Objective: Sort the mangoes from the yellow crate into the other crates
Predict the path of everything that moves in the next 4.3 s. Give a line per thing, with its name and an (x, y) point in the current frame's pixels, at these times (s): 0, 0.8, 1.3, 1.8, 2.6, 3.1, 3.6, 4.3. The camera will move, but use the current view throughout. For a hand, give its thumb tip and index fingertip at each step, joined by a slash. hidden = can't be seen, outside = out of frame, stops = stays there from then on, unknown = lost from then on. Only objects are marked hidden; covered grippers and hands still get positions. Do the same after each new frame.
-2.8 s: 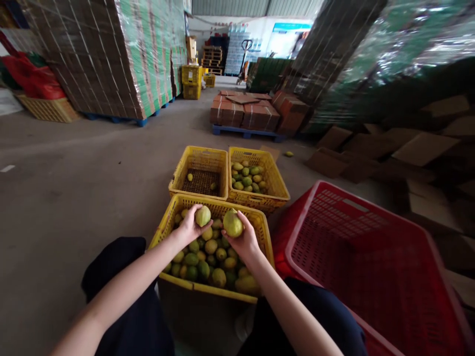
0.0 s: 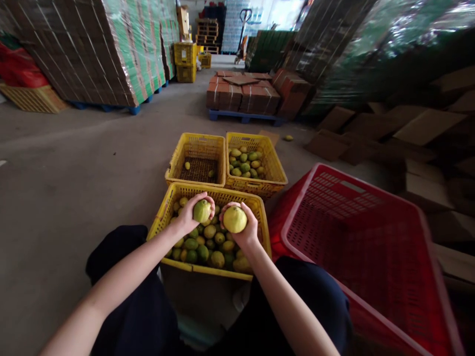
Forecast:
small green mango: (201, 211) (198, 203) (197, 207) (203, 249) hidden hidden hidden hidden
large yellow mango: (235, 220) (235, 215) (236, 215) (244, 215) (223, 232) (245, 186) hidden hidden
left hand: (208, 192)/(210, 203) (198, 194)/(207, 187) (195, 196)/(200, 191) (215, 239)/(216, 240) (196, 197)/(202, 201) (195, 196)/(200, 199) (198, 199)/(202, 204) (199, 203)/(201, 209)
right hand: (239, 203)/(230, 206) (240, 201)/(232, 200) (242, 203)/(234, 198) (250, 207)/(244, 197) (225, 220)/(219, 219) (250, 179)/(246, 181) unknown

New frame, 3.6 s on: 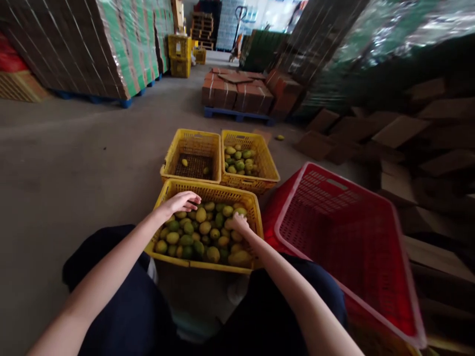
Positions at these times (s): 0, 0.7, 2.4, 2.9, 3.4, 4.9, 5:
long green mango: hidden hidden (267, 185) (272, 186) (267, 182) (217, 217) (219, 214)
small yellow mango: hidden hidden hidden hidden (221, 195) (197, 210) (197, 212)

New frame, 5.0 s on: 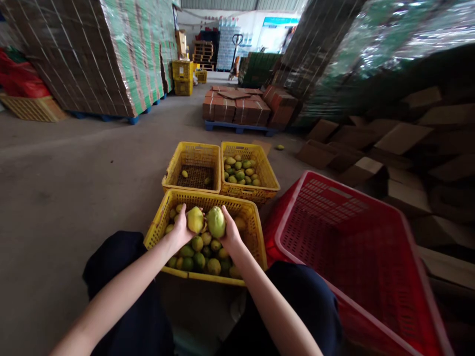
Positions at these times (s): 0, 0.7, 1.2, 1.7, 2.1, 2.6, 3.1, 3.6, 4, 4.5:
long green mango: (216, 222) (220, 222) (220, 221) (216, 216) (224, 212) (222, 209) (224, 223) (223, 221) (225, 211) (222, 211)
small yellow mango: (195, 220) (193, 217) (195, 218) (192, 213) (194, 209) (201, 213) (201, 210) (196, 208) (202, 211) (203, 211)
left hand: (190, 203)/(200, 207) (189, 207)/(197, 206) (192, 209)/(200, 212) (197, 209)/(196, 207) (206, 219)/(196, 199) (210, 229)/(203, 203) (198, 205)/(203, 204) (202, 208)/(201, 199) (211, 218)/(206, 200) (213, 220)/(208, 201)
right hand: (219, 206)/(214, 213) (225, 210)/(219, 213) (222, 209)/(217, 214) (218, 210)/(217, 211) (213, 220)/(224, 203) (217, 222)/(228, 203) (230, 214)/(219, 213) (225, 214)/(222, 212) (228, 210)/(227, 201) (217, 218)/(224, 203)

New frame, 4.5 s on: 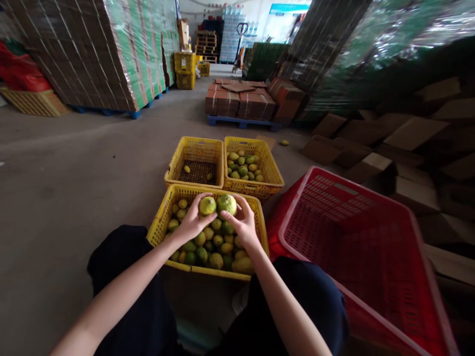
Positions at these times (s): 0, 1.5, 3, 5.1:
long green mango: (226, 206) (222, 216) (219, 213) (236, 207)
small yellow mango: (207, 206) (196, 212) (200, 206) (191, 161)
left hand: (217, 215)/(212, 196) (194, 201)/(199, 199) (191, 199)/(198, 195) (194, 251)/(193, 253)
right hand: (220, 213)/(228, 198) (226, 206)/(219, 204) (222, 208)/(222, 203) (233, 198)/(232, 198)

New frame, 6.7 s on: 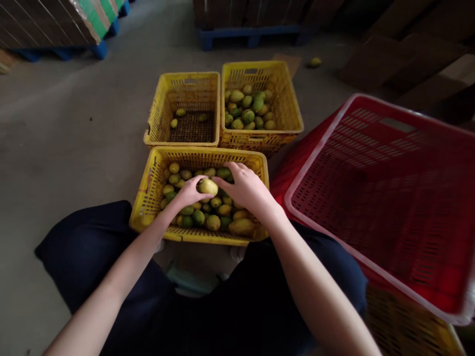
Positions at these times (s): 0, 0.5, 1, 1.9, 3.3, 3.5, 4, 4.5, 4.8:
round yellow-green mango: (208, 187) (256, 170) (263, 162) (213, 177) (209, 178) (209, 183) (208, 180) (216, 195) (215, 195)
small pale yellow mango: hidden hidden hidden (187, 180) (182, 177) (179, 176) (177, 174) (185, 178) (177, 191)
left hand: (212, 197)/(208, 180) (223, 200)/(221, 190) (232, 212)/(227, 206) (197, 192)/(188, 171) (189, 187)/(184, 162) (172, 164)/(182, 168) (177, 166)/(181, 159) (178, 162)/(191, 169) (177, 170)/(186, 183)
right hand: (214, 179)/(223, 171) (261, 142)/(247, 155) (273, 142)/(259, 149) (197, 190)/(210, 161) (198, 188)/(207, 160) (209, 172)/(207, 164) (211, 173)/(211, 170) (215, 169)/(209, 183) (219, 170)/(209, 183)

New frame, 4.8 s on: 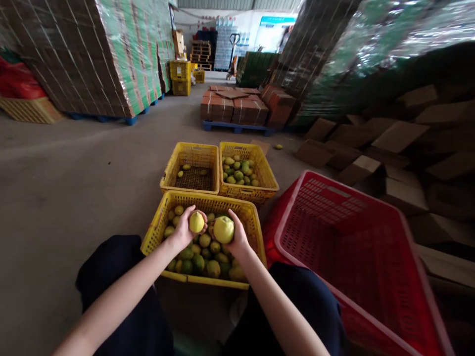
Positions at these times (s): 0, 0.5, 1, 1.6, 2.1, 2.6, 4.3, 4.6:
round yellow-green mango: (223, 229) (220, 228) (219, 227) (217, 227) (218, 223) (218, 220) (235, 220) (243, 223)
small pale yellow mango: (196, 222) (196, 221) (194, 223) (191, 225) (192, 220) (192, 217) (201, 240) (202, 250)

